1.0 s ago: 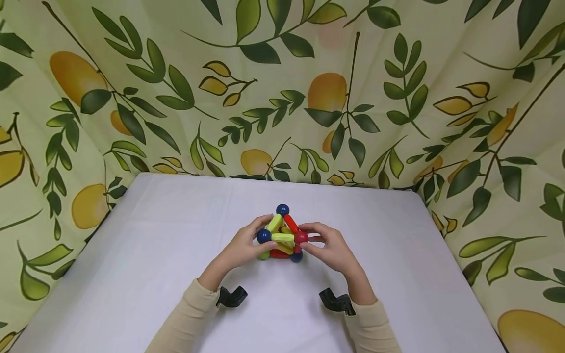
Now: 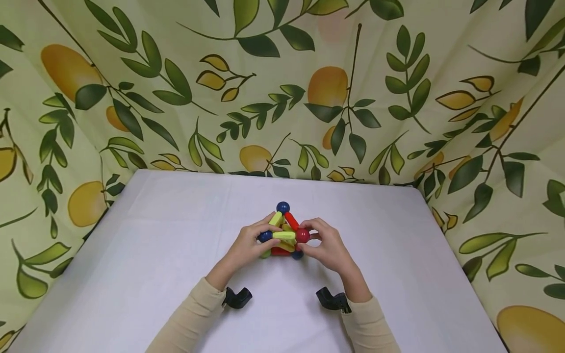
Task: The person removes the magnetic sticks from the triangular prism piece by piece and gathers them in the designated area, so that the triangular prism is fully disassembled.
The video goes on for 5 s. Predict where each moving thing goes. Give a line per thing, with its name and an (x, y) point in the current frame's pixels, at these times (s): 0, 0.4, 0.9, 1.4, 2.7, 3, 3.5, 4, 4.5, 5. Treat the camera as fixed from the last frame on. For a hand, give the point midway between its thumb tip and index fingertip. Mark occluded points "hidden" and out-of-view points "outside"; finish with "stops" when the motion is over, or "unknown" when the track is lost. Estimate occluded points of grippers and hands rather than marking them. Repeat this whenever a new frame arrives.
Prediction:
red magnetic ball: (303, 235) (312, 231) (316, 229) (322, 226) (327, 217) stops
right hand: (300, 238) (310, 233) (315, 231) (323, 225) (329, 216) (332, 217) (335, 216) (334, 210) (301, 228) (290, 235)

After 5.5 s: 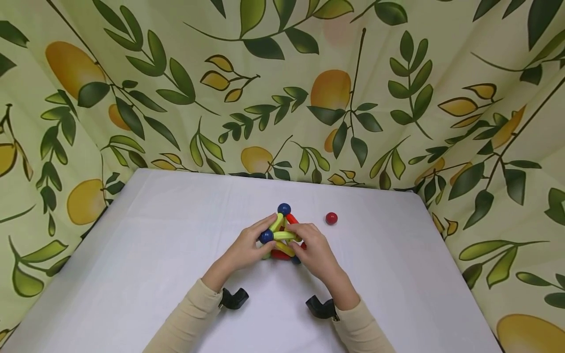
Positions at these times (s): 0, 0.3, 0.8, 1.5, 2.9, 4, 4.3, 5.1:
short lime magnetic stick: (284, 235) (284, 235) (285, 234) (319, 218) (344, 230) stops
right hand: (289, 239) (289, 238) (291, 235) (325, 219) (354, 231) (337, 217) (316, 220) (298, 227)

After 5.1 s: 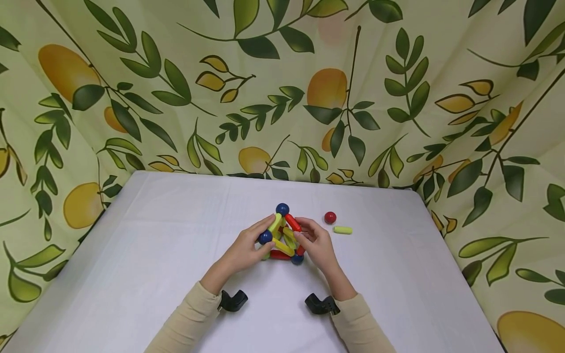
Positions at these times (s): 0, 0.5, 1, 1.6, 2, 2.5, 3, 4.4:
short red magnetic stick: (293, 223) (294, 222) (292, 224) (308, 223) (337, 225) (343, 235) stops
right hand: (296, 227) (297, 226) (298, 228) (316, 227) (345, 228) (350, 237) (353, 238) (355, 231)

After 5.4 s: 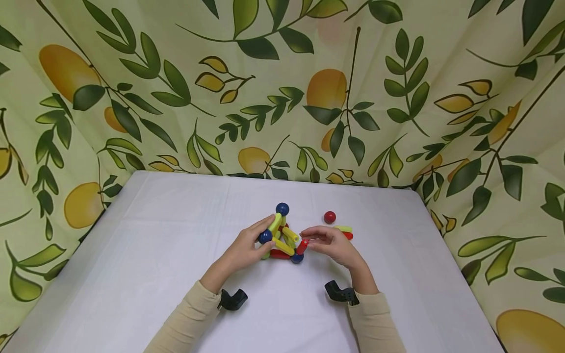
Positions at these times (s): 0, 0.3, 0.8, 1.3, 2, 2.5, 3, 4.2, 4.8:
short red magnetic stick: (302, 246) (302, 246) (302, 247) (304, 245) (317, 234) (341, 241) stops
right hand: (307, 241) (304, 244) (304, 246) (306, 243) (323, 233) (347, 240) (355, 241) (359, 236) (329, 237)

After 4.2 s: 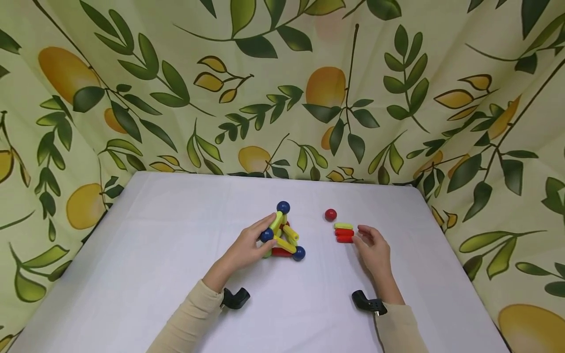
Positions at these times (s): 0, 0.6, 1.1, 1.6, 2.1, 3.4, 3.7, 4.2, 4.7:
long yellow magnetic stick: (290, 232) (290, 232) (290, 232) (292, 232) (298, 230) (369, 220) (378, 225) stops
right hand: (360, 233) (329, 235) (300, 233) (293, 238) (303, 234) (384, 219) (393, 224) stops

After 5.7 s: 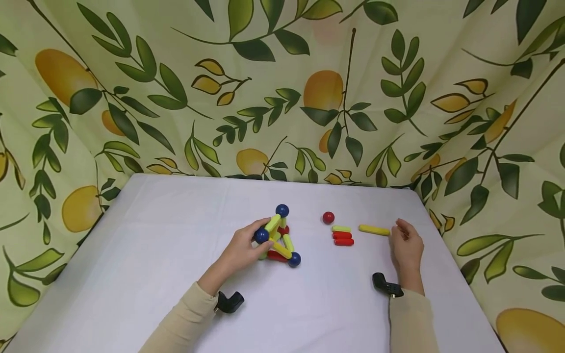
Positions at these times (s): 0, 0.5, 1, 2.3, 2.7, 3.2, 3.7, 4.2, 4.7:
blue magnetic ball: (282, 211) (289, 218) (292, 231) (292, 227) (293, 227) (294, 228) (295, 228) (305, 222) (306, 221)
right hand: (402, 224) (342, 215) (292, 234) (290, 229) (291, 229) (293, 228) (293, 228) (303, 223) (304, 221)

